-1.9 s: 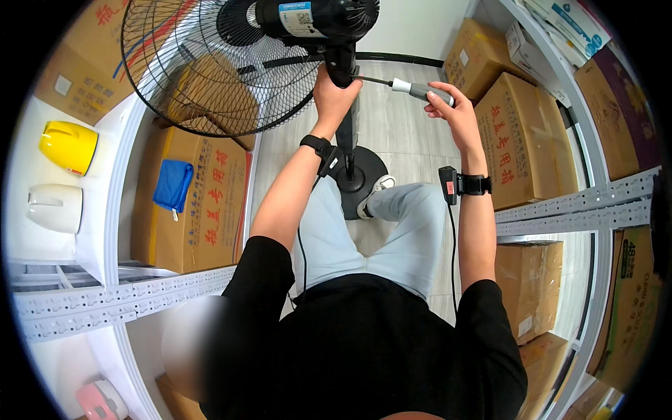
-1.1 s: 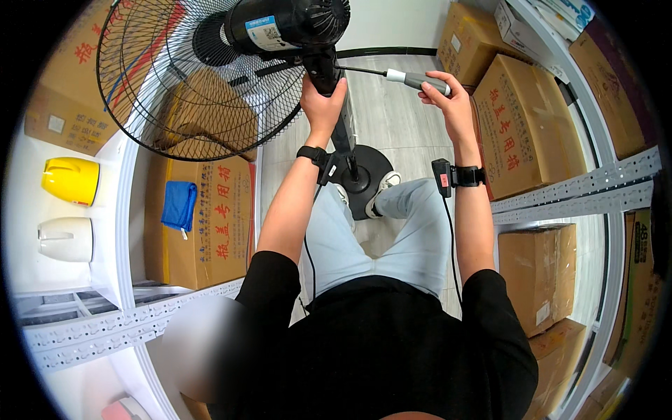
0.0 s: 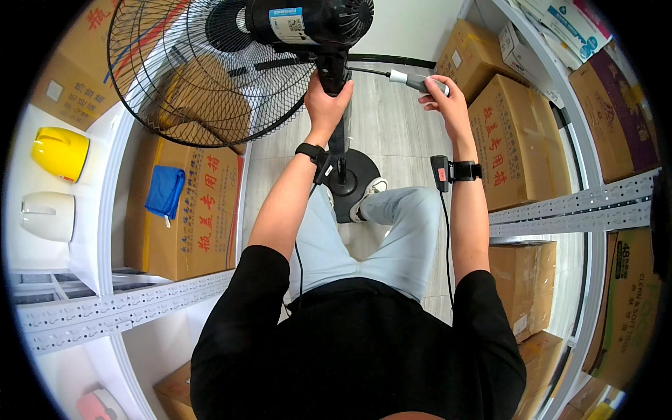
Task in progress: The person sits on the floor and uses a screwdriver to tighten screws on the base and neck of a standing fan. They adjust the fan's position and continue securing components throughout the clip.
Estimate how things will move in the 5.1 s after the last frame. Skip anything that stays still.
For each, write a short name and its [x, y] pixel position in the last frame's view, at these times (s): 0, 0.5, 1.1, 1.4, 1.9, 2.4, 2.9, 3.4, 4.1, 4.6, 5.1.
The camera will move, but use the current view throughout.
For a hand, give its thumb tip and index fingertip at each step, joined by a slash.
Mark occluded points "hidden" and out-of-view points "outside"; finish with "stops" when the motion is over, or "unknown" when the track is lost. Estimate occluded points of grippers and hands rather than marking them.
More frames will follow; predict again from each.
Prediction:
gray and white screwdriver: [404, 79] [402, 82] [404, 80] [405, 80] [403, 81] [421, 114] [393, 132] stops
right hand: [428, 81]/[425, 78] [425, 79]/[424, 75] [430, 83]/[428, 80] [428, 86]/[427, 80] [425, 87]/[424, 80] [440, 121]/[440, 115] [410, 142]/[414, 133] [407, 149]/[410, 138] [411, 146]/[410, 139] [406, 152]/[407, 142] [410, 148]/[410, 137]

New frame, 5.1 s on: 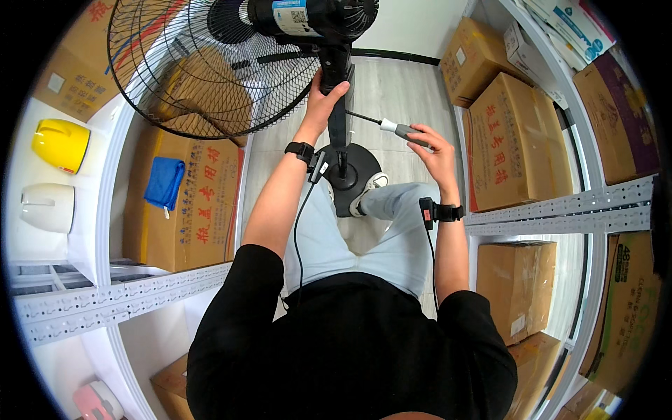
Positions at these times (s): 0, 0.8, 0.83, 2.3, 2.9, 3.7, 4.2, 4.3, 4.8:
gray and white screwdriver: [394, 127] [393, 128] [394, 128] [394, 121] [395, 121] [393, 121] [408, 120] [417, 113] [405, 103]
left hand: [346, 84]/[333, 67] [345, 85]/[331, 67] [346, 85]/[332, 66] [346, 85]/[333, 68] [348, 85]/[333, 66] [346, 84]/[334, 69] [344, 84]/[332, 69] [345, 84]/[332, 68] [347, 98]/[331, 73]
right hand: [411, 143]/[411, 131] [410, 142]/[409, 132] [410, 143]/[409, 132] [414, 122]/[412, 121] [413, 121]/[413, 120] [412, 126]/[412, 120] [426, 121]/[426, 118] [433, 119]/[432, 115] [422, 110]/[423, 105]

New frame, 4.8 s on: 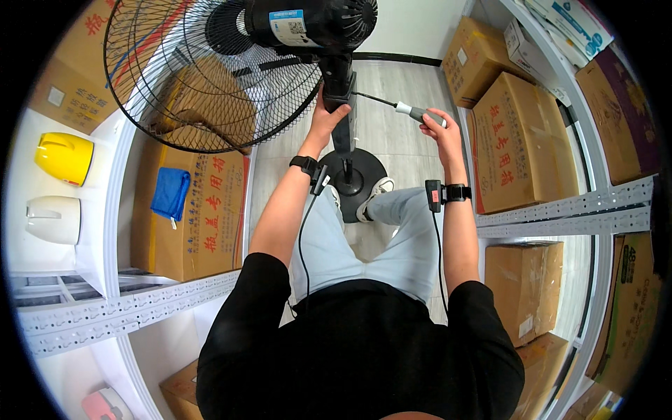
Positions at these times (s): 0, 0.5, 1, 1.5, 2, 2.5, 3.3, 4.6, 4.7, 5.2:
gray and white screwdriver: [408, 109] [402, 108] [401, 106] [401, 107] [402, 105] [401, 105] [419, 130] [390, 151] [391, 149] [393, 146]
left hand: [351, 106]/[333, 81] [351, 109]/[337, 88] [350, 109]/[336, 89] [350, 109]/[338, 90] [351, 108]/[339, 90] [351, 107]/[338, 89] [351, 119]/[340, 100] [355, 127]/[341, 118] stops
right hand: [426, 116]/[427, 111] [416, 120]/[419, 109] [418, 111]/[417, 106] [420, 104]/[418, 104] [422, 103]/[421, 101] [419, 104]/[419, 103] [435, 135]/[436, 131] [405, 157]/[405, 152] [406, 156]/[406, 149] [408, 155]/[407, 146]

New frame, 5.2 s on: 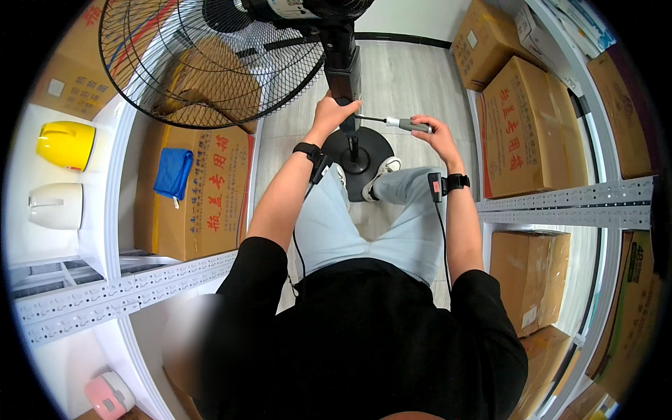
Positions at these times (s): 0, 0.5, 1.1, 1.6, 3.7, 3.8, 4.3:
left hand: [359, 104]/[346, 93] [359, 104]/[345, 93] [358, 116]/[341, 94] [357, 124]/[332, 98] [360, 123]/[332, 101] [359, 123]/[334, 101] [356, 127]/[347, 108]
right hand: [413, 133]/[413, 124] [409, 143]/[411, 132] [413, 135]/[412, 128] [411, 135]/[410, 128] [423, 128]/[425, 122] [424, 127]/[426, 122] [417, 117]/[420, 112]

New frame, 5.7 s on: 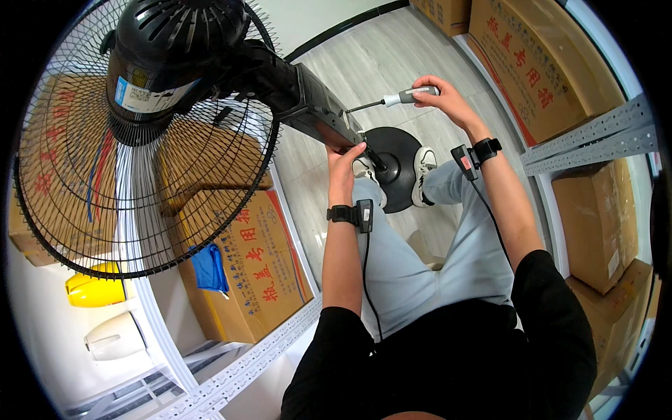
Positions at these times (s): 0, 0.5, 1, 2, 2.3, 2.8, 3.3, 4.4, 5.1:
right hand: [416, 94]/[414, 89] [418, 98]/[415, 90] [415, 87]/[411, 86] [419, 92]/[415, 89] [414, 102]/[411, 97] [414, 78]/[413, 69] [418, 90]/[416, 87] [418, 89]/[415, 90] [416, 84]/[415, 82]

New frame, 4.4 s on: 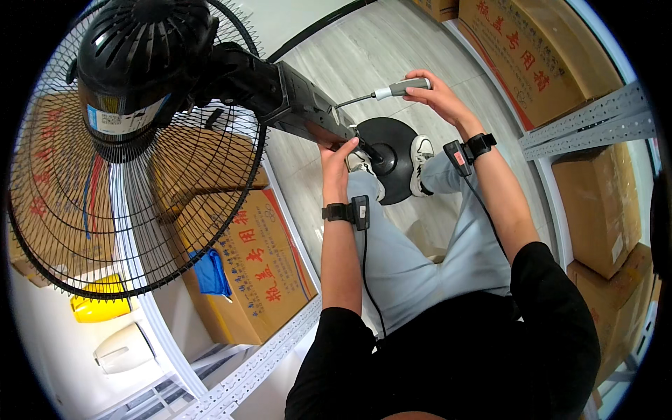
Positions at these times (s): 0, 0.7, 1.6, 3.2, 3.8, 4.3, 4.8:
gray and white screwdriver: [388, 91] [386, 90] [386, 87] [418, 124] [403, 136] stops
left hand: [356, 141]/[333, 122] [358, 141]/[334, 123] [358, 139]/[332, 122] [354, 155]/[347, 141] stops
right hand: [409, 79]/[406, 79] [407, 74]/[405, 71] [407, 75]/[406, 70] [434, 119]/[435, 113] [418, 135]/[420, 129] [418, 137]/[416, 127] [417, 135]/[414, 126]

